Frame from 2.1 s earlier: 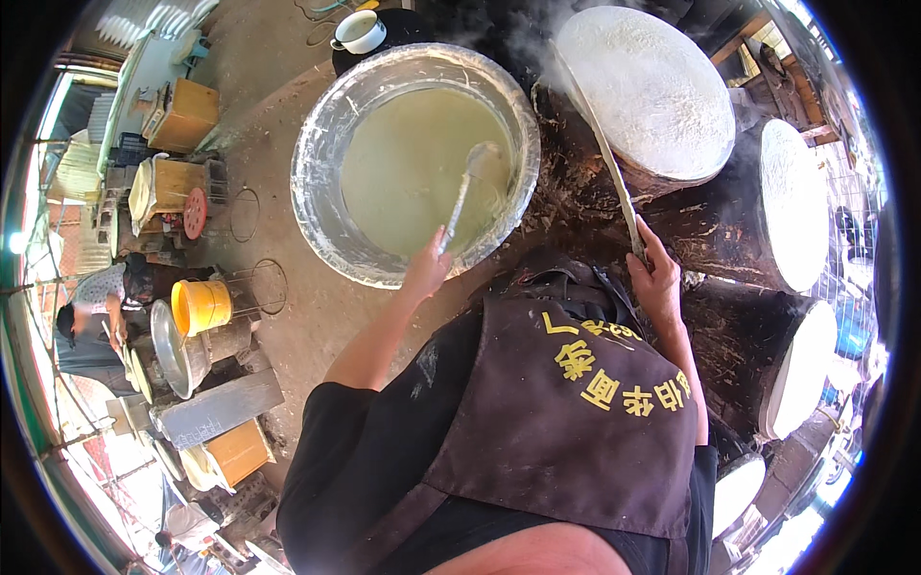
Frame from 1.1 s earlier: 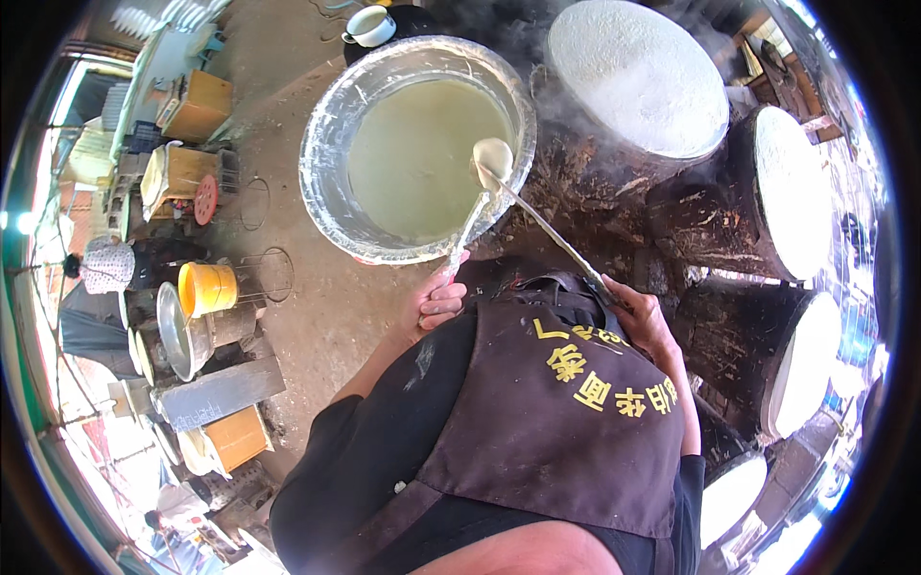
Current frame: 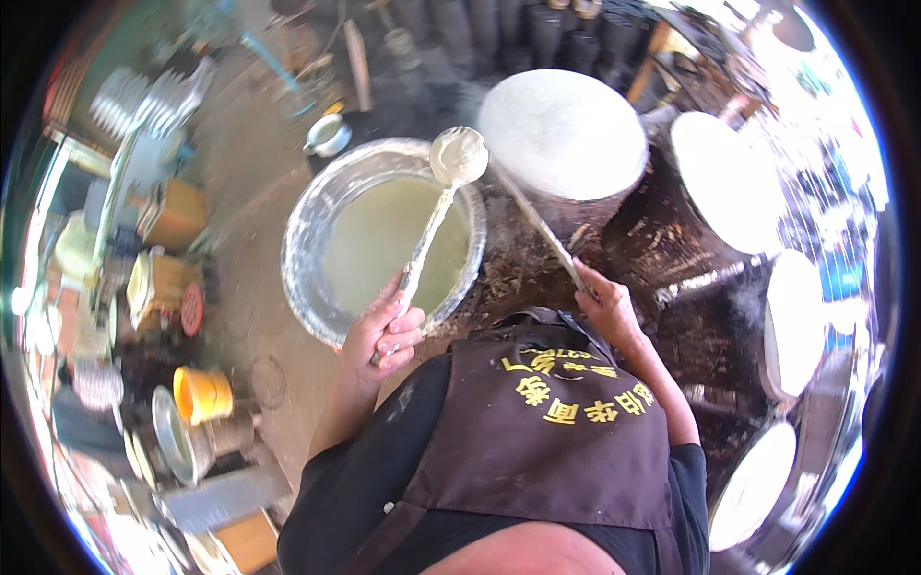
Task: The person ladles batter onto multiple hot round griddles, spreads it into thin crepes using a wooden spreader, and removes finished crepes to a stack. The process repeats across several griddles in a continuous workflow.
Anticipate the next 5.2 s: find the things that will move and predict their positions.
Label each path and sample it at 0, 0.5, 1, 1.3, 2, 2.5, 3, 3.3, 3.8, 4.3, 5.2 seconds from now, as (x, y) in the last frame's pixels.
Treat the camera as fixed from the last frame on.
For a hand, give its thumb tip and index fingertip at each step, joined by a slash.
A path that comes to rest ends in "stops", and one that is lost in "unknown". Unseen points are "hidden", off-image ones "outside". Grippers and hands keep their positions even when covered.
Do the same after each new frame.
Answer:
long-handled metal ladle: (440, 208) (640, 258) (717, 288) (736, 279) (733, 283) (725, 389) (705, 481) (689, 507) (686, 502) (741, 378) (809, 358)
long wooden spreader stick: (537, 223) (569, 227) (651, 292) (683, 298) (672, 251) (680, 323) (670, 434) (649, 472) (653, 458) (696, 309) (770, 427)
thin round crepe: (796, 322) (796, 322) (796, 322) (789, 322) (751, 397) (580, 556) outside outside stops
left hand: (397, 299)/(410, 267) (553, 259)/(577, 271) (662, 284)/(674, 297) (691, 289)/(700, 290) (681, 253)/(692, 270) (696, 321)/(693, 352) (692, 435)/(680, 455) (676, 470)/(663, 486) (664, 466)/(660, 480) (705, 350)/(709, 356) (785, 356)/(785, 351)
right hand: (579, 300)/(575, 266) (608, 337)/(616, 300) (751, 354)/(773, 337) (772, 342)/(777, 317) (730, 452)/(748, 445) outside outside outside outside outside (729, 456)/(746, 454)

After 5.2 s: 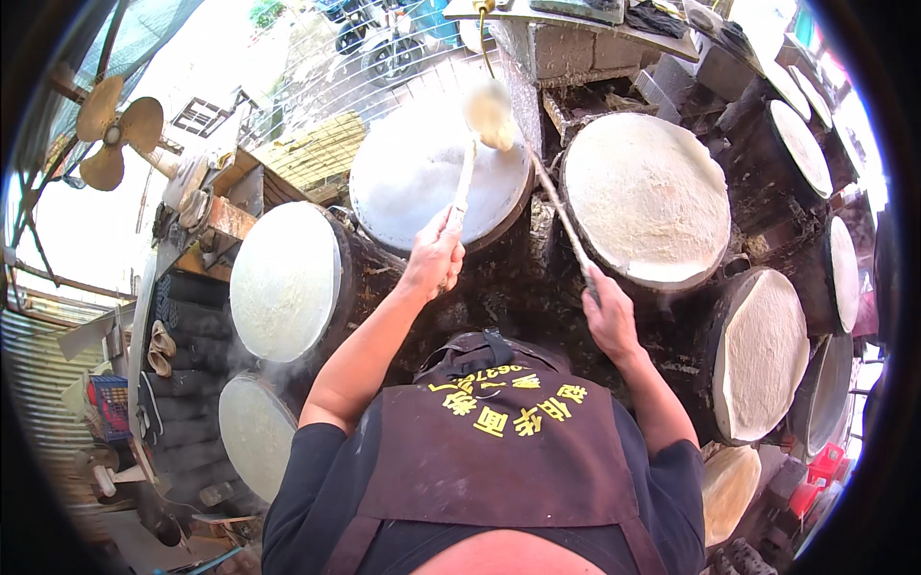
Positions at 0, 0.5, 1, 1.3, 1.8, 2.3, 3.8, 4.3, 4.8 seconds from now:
long-handled metal ladle: (469, 161) (392, 120) (334, 142) (243, 215) (209, 248) (214, 250) (215, 254) (212, 265) (217, 277)
long wooden spreader stick: (563, 218) (525, 197) (498, 183) (497, 171) (457, 153) (440, 156) (437, 142) (444, 177) (441, 185)
left hand: (458, 227)/(459, 210) (377, 165)/(373, 138) (301, 251)/(323, 226) (238, 336)/(258, 305) (232, 370)/(244, 337) (239, 378)/(252, 345) (259, 406)/(272, 363) (266, 424)/(278, 378) (271, 425)/(283, 378)
right hand: (588, 296)/(592, 263) (545, 276)/(551, 242) (500, 246)/(508, 216) (497, 226)/(502, 198) (470, 195)/(470, 172) (472, 191)/(462, 166) (494, 162)/(478, 154) (510, 173)/(490, 169) (520, 153)/(508, 155)

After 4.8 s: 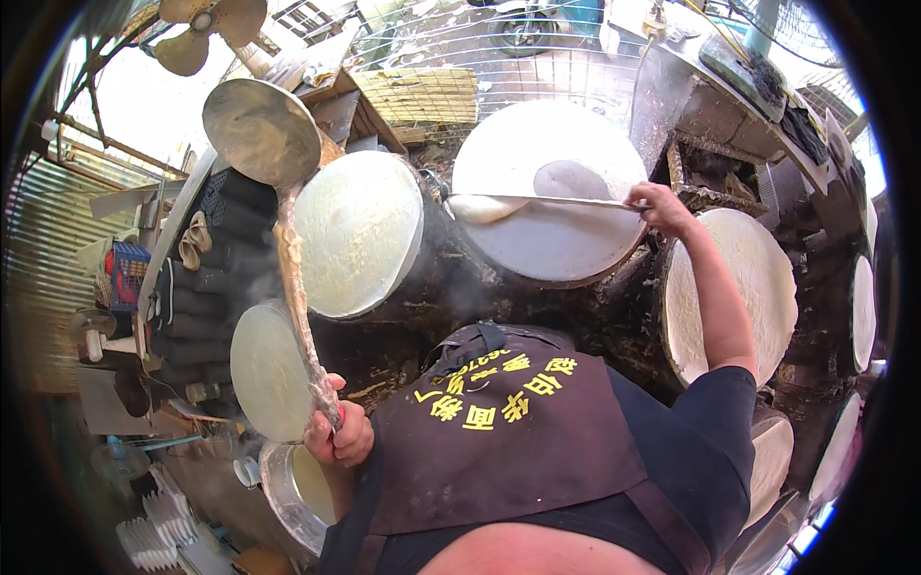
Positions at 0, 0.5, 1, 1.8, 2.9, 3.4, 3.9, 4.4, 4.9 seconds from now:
long-handled metal ladle: (288, 241) (303, 234) (344, 203) (305, 210) (444, 191) (501, 183) (523, 194) (509, 208) (468, 213)
long wooden spreader stick: (547, 200) (561, 202) (612, 256) (540, 281) (614, 248) (629, 206) (596, 209) (606, 209) (622, 197)
left hand: (309, 418)/(334, 374) (326, 421)/(353, 376) (326, 380)/(364, 341) (267, 344)/(306, 314) (343, 337)/(396, 309) (378, 337)/(435, 313) (393, 345)/(449, 326) (397, 352)/(449, 332) (375, 357)/(420, 332)
right hand: (635, 205)/(623, 200) (650, 200)/(637, 196) (682, 296)/(673, 284) (543, 362)/(551, 332) (616, 321)/(627, 296) (623, 247)/(632, 228) (599, 256)/(608, 222) (610, 265)/(618, 235) (610, 258)/(611, 227)

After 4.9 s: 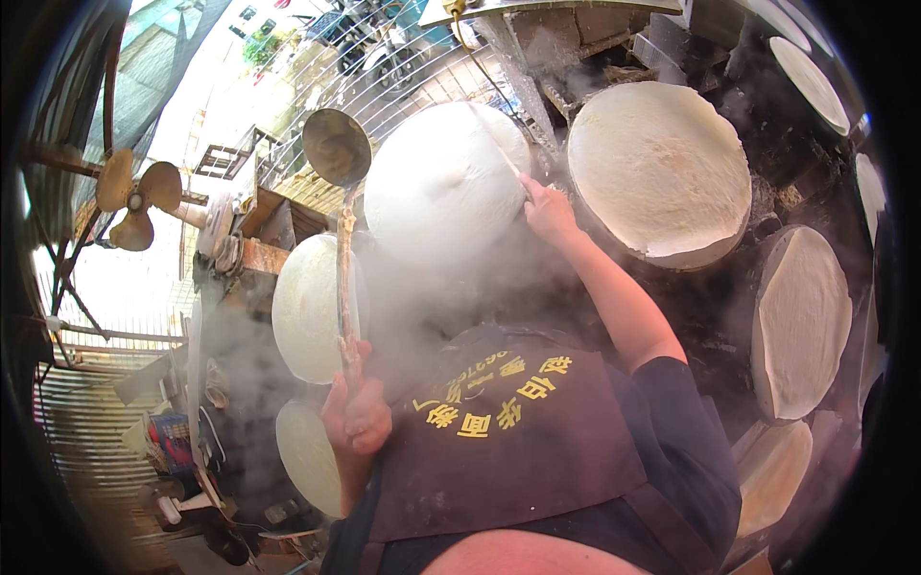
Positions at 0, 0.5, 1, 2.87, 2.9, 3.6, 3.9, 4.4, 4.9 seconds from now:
long-handled metal ladle: (345, 237) (354, 256) (393, 212) (475, 291) (479, 293) (493, 275) (496, 261) (477, 278) (482, 306)
long wooden spreader stick: (502, 152) (462, 173) (509, 241) (372, 362) (393, 367) (426, 375) (441, 373) (437, 397) (412, 405)
thin round crepe: (659, 171) (659, 171) (659, 171) (659, 171) (659, 171) (659, 171) (665, 166) (667, 121) (652, 370)
left hand: (334, 374)/(360, 341) (350, 355)/(372, 325) (397, 274)/(400, 264) (412, 354)/(430, 354) (413, 353)/(430, 354) (427, 349)/(452, 345) (435, 350)/(463, 337) (424, 377)/(448, 357) (415, 394)/(436, 374)
right hand: (526, 207)/(511, 182) (514, 210)/(492, 189) (530, 277)/(524, 244) (389, 414)/(366, 396) (376, 422)/(353, 404) (629, 415)/(614, 397) (683, 239)/(675, 225) (702, 165)/(701, 167) (692, 393)/(698, 393)

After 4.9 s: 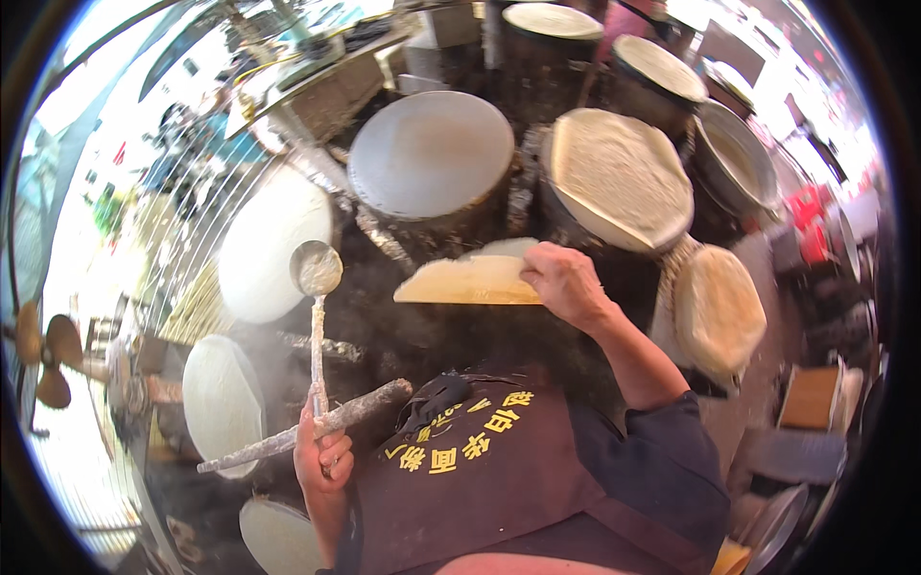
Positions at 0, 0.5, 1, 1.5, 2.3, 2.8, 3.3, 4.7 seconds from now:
long-handled metal ladle: (318, 316) (394, 305) (498, 250) (534, 241) (506, 269) (531, 245) (571, 231) outside
long wooden spreader stick: (308, 430) (352, 419) (467, 388) (490, 394) (457, 389) (484, 375) (529, 356) (384, 395)
thin round crepe: (472, 279) (671, 321) (736, 315) (748, 308) (748, 308) (748, 308) hidden hidden
thin round crepe: (620, 177) (620, 177) (620, 177) (620, 177) (627, 150) (747, 258) (707, 320) hidden
left hand: (304, 416)/(314, 393) (341, 399)/(366, 383) (433, 363)/(477, 397) (493, 375)/(496, 345) (451, 369)/(466, 344) (470, 353)/(493, 330) (516, 331)/(542, 316) outside
right hand: (527, 276)/(533, 273) (699, 309)/(701, 313) (746, 358)/(746, 355) (755, 342)/(769, 344) (650, 147)/(645, 146) (794, 313)/(797, 308) (739, 361)/(744, 361) (513, 416)/(489, 409)

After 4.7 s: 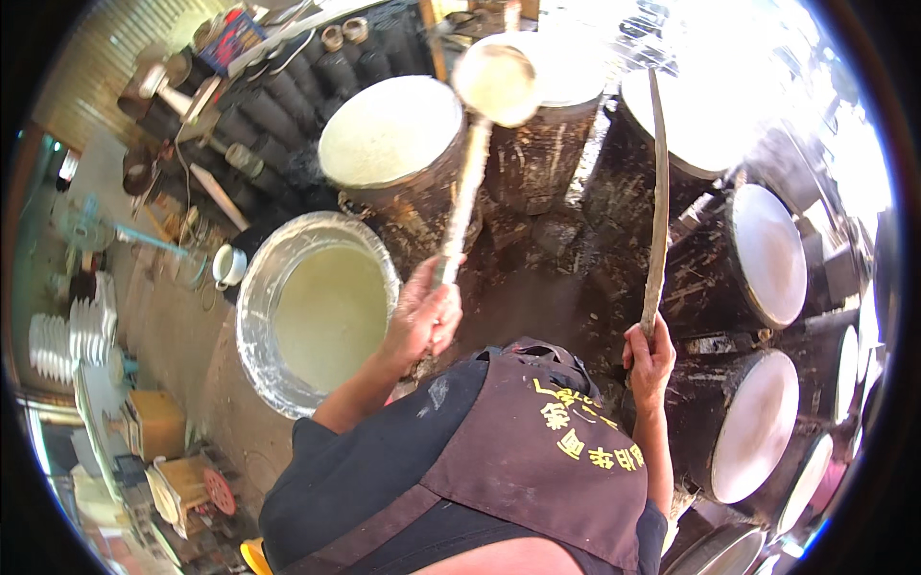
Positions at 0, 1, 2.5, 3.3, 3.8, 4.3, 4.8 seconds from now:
long-handled metal ladle: (473, 165) (358, 295) (331, 260) (767, 259) (800, 278) (813, 194) (785, 173)
long wooden spreader stick: (661, 208) (492, 229) (415, 250) (747, 318) (776, 337) (766, 329) (777, 323)
left hand: (448, 289)/(457, 256) (344, 359)/(341, 339) (343, 339)/(350, 319) (723, 254)/(728, 265) (762, 263)/(777, 257) (776, 191)/(785, 185) (736, 148)/(745, 161)
right hand: (637, 331)/(642, 308) (538, 323)/(537, 292) (473, 305)/(459, 276) (705, 396)/(726, 379) (733, 375)/(756, 367) (721, 350)/(741, 356) (740, 328)/(762, 329)

